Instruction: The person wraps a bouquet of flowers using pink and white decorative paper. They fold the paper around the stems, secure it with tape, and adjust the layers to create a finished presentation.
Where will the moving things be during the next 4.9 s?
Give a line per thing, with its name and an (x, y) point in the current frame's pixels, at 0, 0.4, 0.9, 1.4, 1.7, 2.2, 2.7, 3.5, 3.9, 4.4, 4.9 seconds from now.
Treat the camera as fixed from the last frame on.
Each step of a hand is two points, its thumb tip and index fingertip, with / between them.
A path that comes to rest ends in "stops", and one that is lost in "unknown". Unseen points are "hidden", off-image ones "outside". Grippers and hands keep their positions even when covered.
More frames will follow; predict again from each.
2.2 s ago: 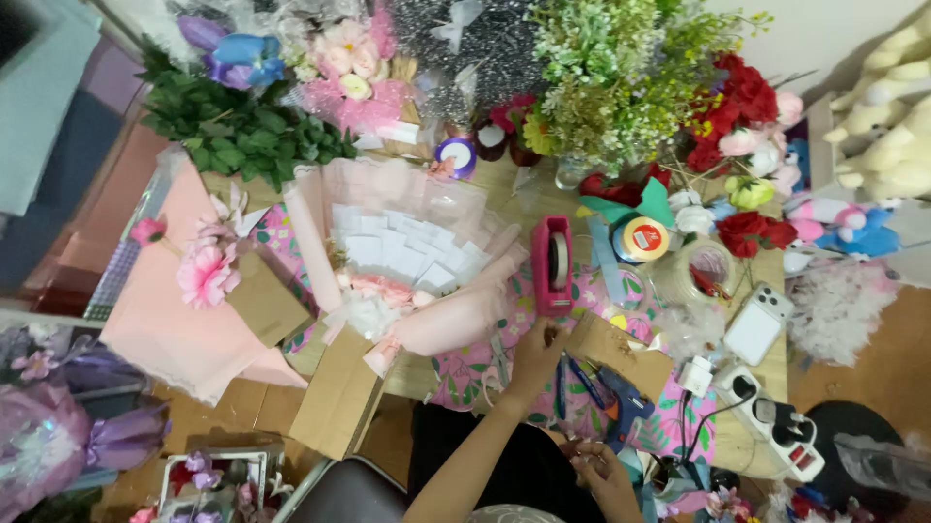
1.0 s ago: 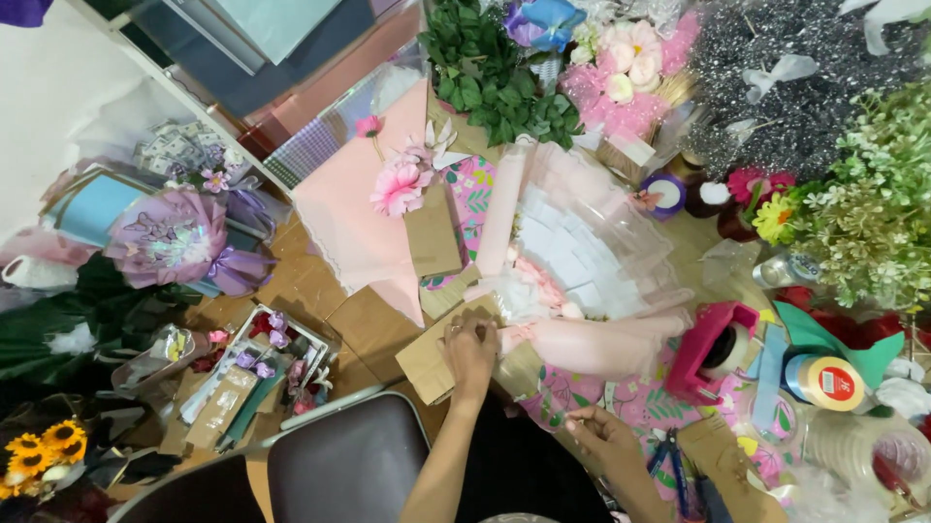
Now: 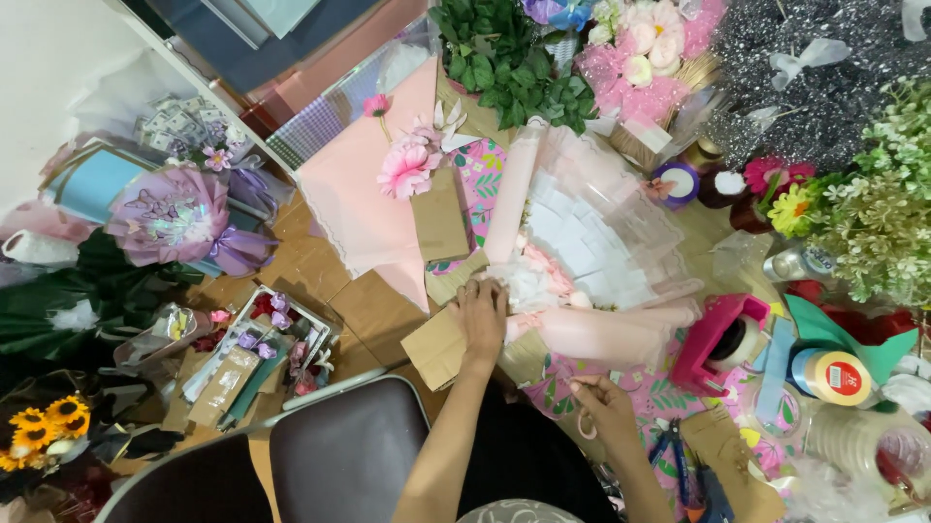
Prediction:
pink and white bouquet with cardboard handle: (550, 273) (551, 273) (563, 277) (566, 288) (569, 288) (576, 293) (583, 292) (588, 276) (582, 270) (580, 269) (584, 282)
left hand: (503, 289)/(497, 291) (491, 364)/(457, 315) (514, 358)/(474, 297) (514, 382)/(474, 316) (519, 385)/(477, 322) (536, 388)/(489, 325) (530, 391)/(494, 325) (537, 396)/(514, 337) (529, 401)/(525, 357) (528, 409)/(529, 364) (581, 402)/(515, 350)
right hand: (574, 386)/(571, 383) (577, 383)/(576, 381) (594, 387)/(588, 382) (586, 393)/(575, 378) (590, 396)/(577, 381) (587, 397)/(573, 377) (591, 386)/(579, 369) (591, 350)/(605, 358) (571, 343)/(580, 321) (611, 350)/(606, 347) (570, 373)/(575, 349)

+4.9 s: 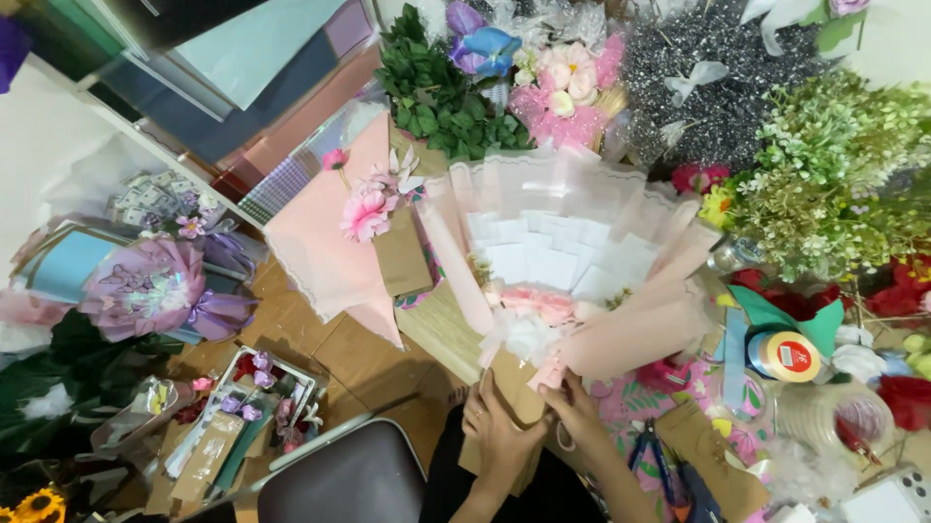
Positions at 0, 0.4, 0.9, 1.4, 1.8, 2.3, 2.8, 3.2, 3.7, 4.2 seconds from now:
pink and white bouquet with cardboard handle: (541, 298) (510, 311) (509, 314) (509, 312) (509, 313) (509, 311) (516, 317) (539, 305) (590, 309) hidden
pale pink scallop-edged wrapping sheet: (329, 261) (329, 261) (329, 261) (329, 261) (329, 261) (329, 261) (329, 261) (329, 261) (329, 261) (312, 249)
left hand: (555, 415)/(487, 372) (509, 418)/(452, 373) (519, 402)/(512, 372) (517, 399)/(513, 371) (515, 397)/(513, 369) (491, 403)/(492, 372) (473, 395)/(478, 392) (511, 407)/(511, 391) (361, 367)/(368, 361) (313, 278)/(310, 294)
right hand: (542, 388)/(546, 365) (574, 402)/(572, 396) (654, 326)/(655, 314) (636, 318)/(643, 307) (632, 315)/(640, 308) (666, 388)/(663, 379) (563, 429)/(560, 424) (553, 405)/(562, 380) (596, 392)/(605, 373) unknown

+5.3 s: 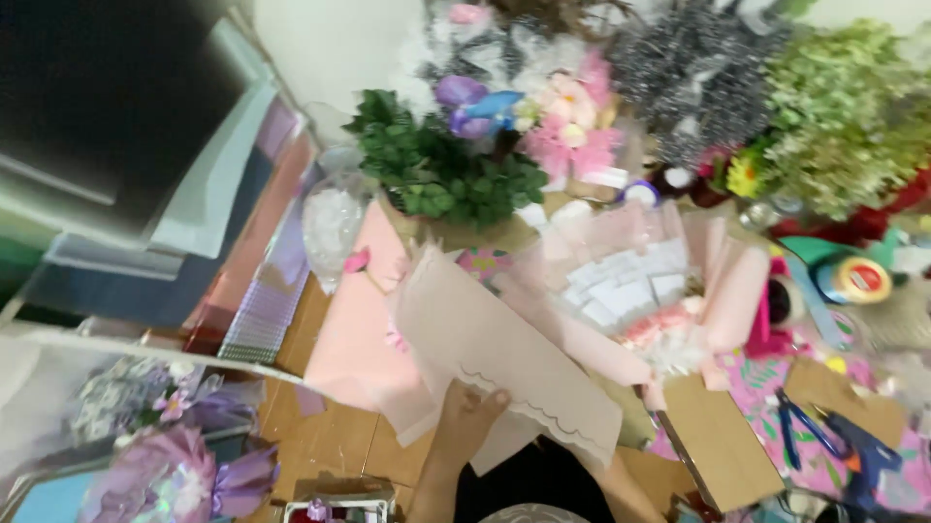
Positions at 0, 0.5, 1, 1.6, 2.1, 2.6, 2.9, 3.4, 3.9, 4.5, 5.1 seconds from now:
pale pink scallop-edged wrapping sheet: (502, 356) (660, 400) (800, 472) (794, 514) (795, 517) outside outside outside outside (866, 521) outside
left hand: (499, 390)/(478, 399) (581, 442)/(590, 437) (718, 507)/(708, 486) (720, 519)/(695, 486) outside/(705, 518) outside/(736, 508) (749, 509)/(750, 500) (780, 505)/(769, 473) (772, 501)/(752, 470) (803, 500)/(720, 448) (807, 509)/(741, 449)
right hand: (569, 408)/(576, 377) (702, 459)/(694, 435) (849, 482)/(828, 449) (818, 503)/(792, 453) (841, 496)/(828, 471) outside/(802, 487) outside outside outside (833, 494)/(804, 441) (843, 503)/(803, 444)

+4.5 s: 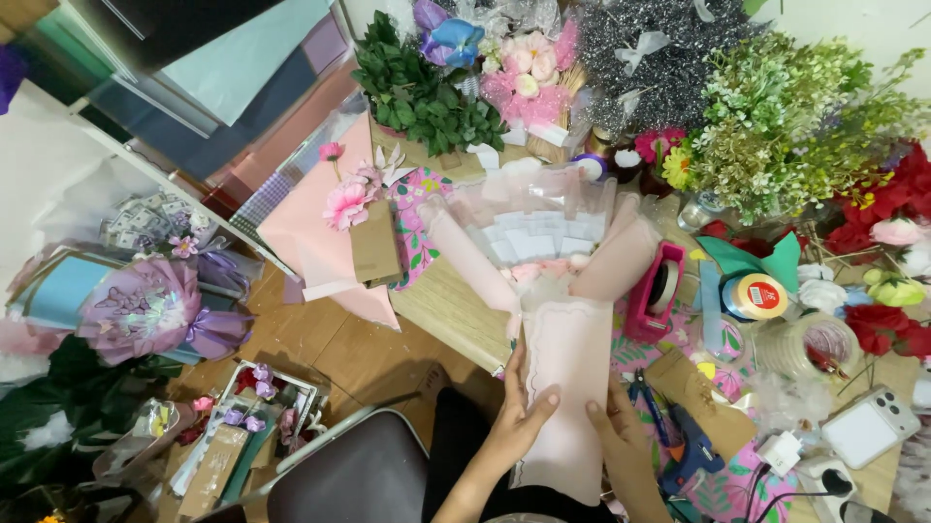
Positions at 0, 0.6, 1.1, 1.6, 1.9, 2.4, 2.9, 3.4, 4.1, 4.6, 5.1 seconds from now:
pale pink scallop-edged wrapping sheet: (564, 395) (562, 401) (564, 402) (557, 400) (567, 393) (551, 410) (546, 412) (547, 408) (546, 414) (536, 426) (536, 432)
left hand: (551, 392)/(521, 348) (552, 400)/(539, 355) (552, 395)/(550, 359) (540, 390)/(527, 341) (538, 393)/(539, 362) (523, 403)/(540, 389) (527, 382)/(520, 387) (531, 375)/(522, 381) (537, 367)/(526, 374) (557, 397)/(557, 365) (557, 396)/(566, 379)
right hand: (589, 404)/(598, 368) (581, 402)/(586, 361) (578, 416)/(602, 363) (592, 407)/(610, 363) (661, 357)/(653, 342) (616, 366)/(603, 370) (619, 361)/(610, 363) (617, 367)/(608, 377) (608, 378)/(605, 385) (608, 385)/(609, 392) (614, 387)/(607, 384)

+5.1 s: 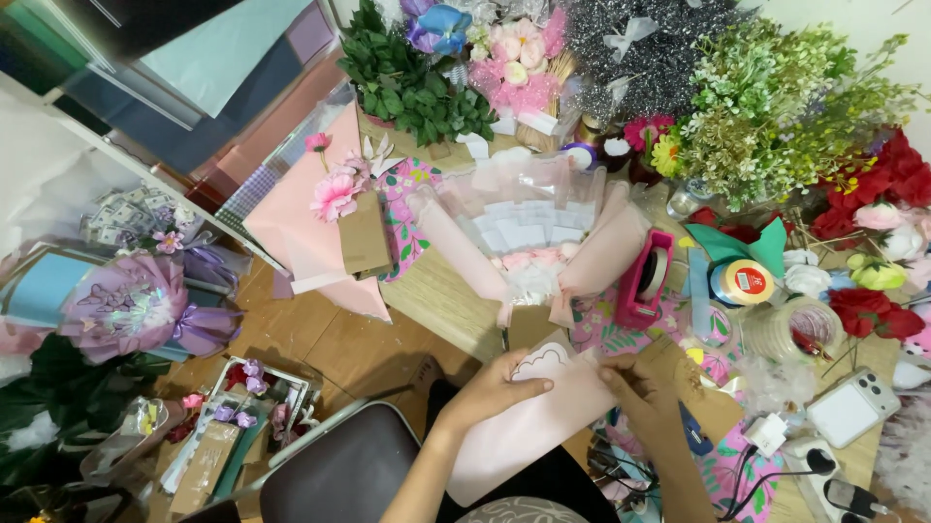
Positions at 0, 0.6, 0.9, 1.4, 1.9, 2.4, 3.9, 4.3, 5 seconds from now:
pale pink scallop-edged wrapping sheet: (531, 418) (530, 420) (529, 427) (532, 421) (543, 395) (551, 385) (613, 337) (624, 337) (594, 323)
left hand: (551, 383)/(560, 366) (551, 389)/(537, 390) (550, 395)/(533, 399) (551, 393)/(528, 396) (544, 356)/(539, 357) (548, 339)/(548, 328) (562, 382)/(563, 378) (579, 390)/(569, 396) (543, 365)/(546, 363)
right hand: (608, 372)/(600, 370) (602, 384)/(595, 375) (605, 388)/(592, 379) (615, 381)/(598, 373) (607, 378)/(610, 346) (568, 389)/(563, 367) (577, 396)/(579, 369) (587, 401)/(588, 385) (552, 379)/(554, 376)

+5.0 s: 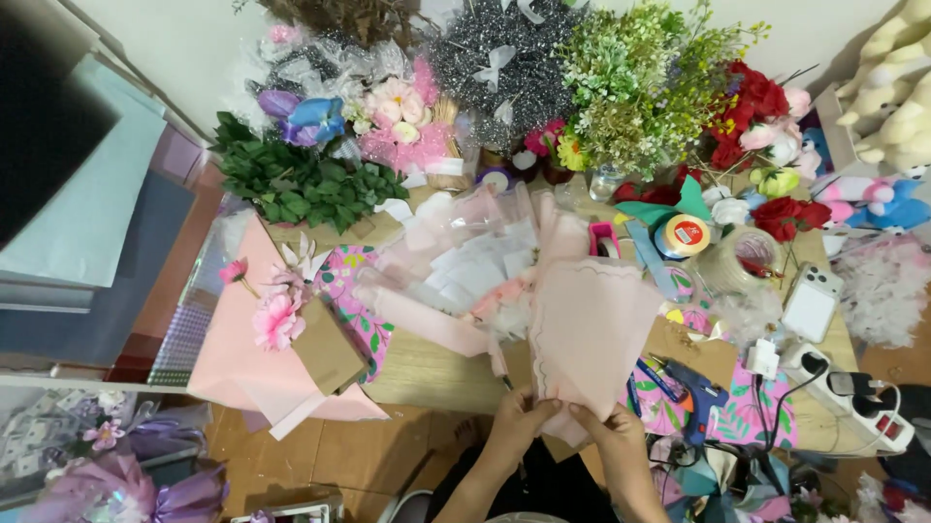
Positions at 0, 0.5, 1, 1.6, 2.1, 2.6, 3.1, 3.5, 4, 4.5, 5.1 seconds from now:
pale pink scallop-edged wrapping sheet: (588, 338) (654, 400) (604, 380) (562, 357) (550, 350) (559, 348) (559, 345) (555, 362) (575, 348) (645, 379) (448, 398)
left hand: (561, 402)/(562, 397) (570, 431)/(573, 428) (548, 427)/(557, 421) (514, 403)/(520, 399) (520, 407)/(527, 400) (506, 393)/(507, 386) (497, 384)/(487, 387) (486, 396)/(485, 397) (522, 391)/(505, 397) (565, 414)/(559, 408) (470, 466)/(470, 468)
right hand: (574, 409)/(574, 404) (576, 442)/(580, 426) (556, 428)/(559, 418) (531, 417)/(538, 402) (528, 406)/(539, 391) (516, 413)/(519, 396) (507, 402)/(515, 380) (603, 360)/(598, 353) (612, 345)/(604, 309) (585, 396)/(610, 396) (586, 380)/(585, 387)

